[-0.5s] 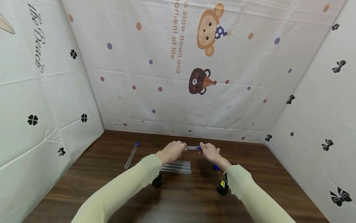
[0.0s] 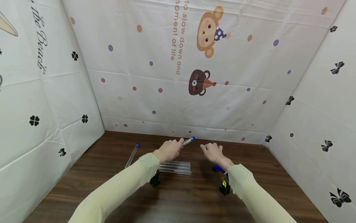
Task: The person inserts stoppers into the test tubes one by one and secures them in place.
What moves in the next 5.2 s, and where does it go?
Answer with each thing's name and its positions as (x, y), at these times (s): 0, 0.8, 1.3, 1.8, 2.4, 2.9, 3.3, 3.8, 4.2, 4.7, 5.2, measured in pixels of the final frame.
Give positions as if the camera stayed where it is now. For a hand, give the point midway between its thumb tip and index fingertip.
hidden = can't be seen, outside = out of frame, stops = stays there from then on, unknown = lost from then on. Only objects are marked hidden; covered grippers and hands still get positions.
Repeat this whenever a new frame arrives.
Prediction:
clear test tube: (181, 145) (170, 145) (163, 145) (154, 146) (147, 148) (142, 150) (140, 153) (140, 155) (140, 157) stops
blue stopper: (194, 138) (181, 132) (172, 132) (162, 132) (154, 134) (149, 137) (146, 140) (145, 141) (145, 143) stops
left hand: (182, 149) (173, 144) (165, 145) (156, 146) (149, 147) (145, 150) (143, 154) (142, 155) stops
right hand: (205, 152) (212, 158) (214, 157) (215, 157) (215, 158) (217, 160) (217, 160) (218, 161) stops

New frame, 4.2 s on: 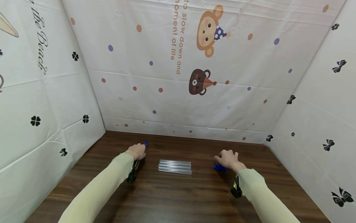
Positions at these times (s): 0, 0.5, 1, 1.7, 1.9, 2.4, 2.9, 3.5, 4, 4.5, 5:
clear test tube: (175, 161) (175, 161) (175, 161) (175, 161) (175, 161) (175, 161) (175, 161) (176, 161) (175, 159) (174, 154) (172, 152)
blue stopper: hidden hidden hidden hidden hidden hidden hidden hidden (214, 162) (212, 156) (207, 152)
left hand: (143, 156) (142, 157) (142, 156) (149, 149) (156, 149) (173, 161) (175, 164) (176, 164) (177, 160) (173, 157) (171, 156)
right hand: (219, 161) (220, 162) (220, 162) (221, 161) (221, 161) (222, 163) (218, 165) (216, 170) (216, 167) (213, 159) (207, 151)

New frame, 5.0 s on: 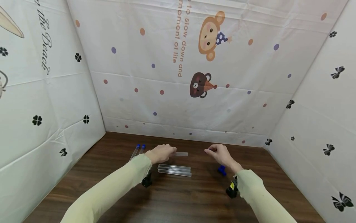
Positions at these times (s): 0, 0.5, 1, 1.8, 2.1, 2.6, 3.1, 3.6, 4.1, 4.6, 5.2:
clear test tube: (173, 154) (176, 153) (179, 152) (181, 153) stops
blue stopper: (208, 154) (203, 150) (200, 152) (197, 154) stops
left hand: (172, 158) (176, 157) (179, 156) (180, 157) (180, 157) (182, 158) (180, 158) (180, 160) (180, 160) (181, 160) (183, 160)
right hand: (207, 153) (205, 152) (203, 154) (199, 155) stops

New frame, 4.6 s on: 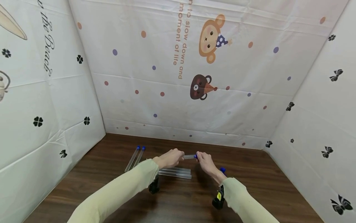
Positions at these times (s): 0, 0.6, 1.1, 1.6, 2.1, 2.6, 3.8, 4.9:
blue stopper: (196, 157) (197, 156) (197, 155) (196, 155) (195, 154) (196, 154) (193, 148) (194, 150)
right hand: (199, 158) (200, 158) (199, 157) (197, 157) (198, 156) (199, 157) (201, 150) (198, 151)

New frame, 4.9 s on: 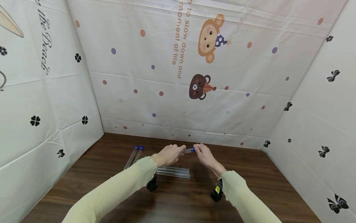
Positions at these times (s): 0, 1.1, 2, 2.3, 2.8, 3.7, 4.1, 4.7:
clear test tube: (179, 154) (150, 150) (142, 156) (141, 158) (140, 160) (139, 161) (139, 162) hidden
blue stopper: (193, 150) (160, 136) (150, 143) (148, 144) hidden hidden hidden hidden
left hand: (184, 156) (154, 149) (148, 154) (148, 151) (147, 152) (146, 154) (146, 154) (155, 152)
right hand: (197, 151) (213, 153) (220, 155) (219, 155) (218, 157) (216, 158) (218, 163) (219, 171)

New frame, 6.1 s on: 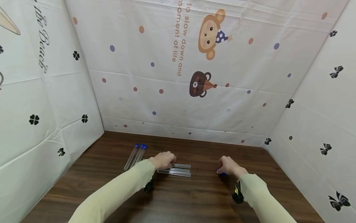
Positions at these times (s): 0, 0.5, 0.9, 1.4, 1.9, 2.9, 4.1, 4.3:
clear test tube: (175, 165) (176, 162) (175, 155) (174, 153) (176, 153) (180, 154) stops
blue stopper: hidden (216, 165) (213, 162) (210, 156) (207, 154) (199, 154) (198, 157) (197, 157)
left hand: (172, 168) (174, 165) (173, 158) (171, 157) (173, 156) (177, 157) stops
right hand: (220, 173) (219, 170) (216, 165) (211, 160) (206, 157) (199, 158) (197, 161) (197, 162)

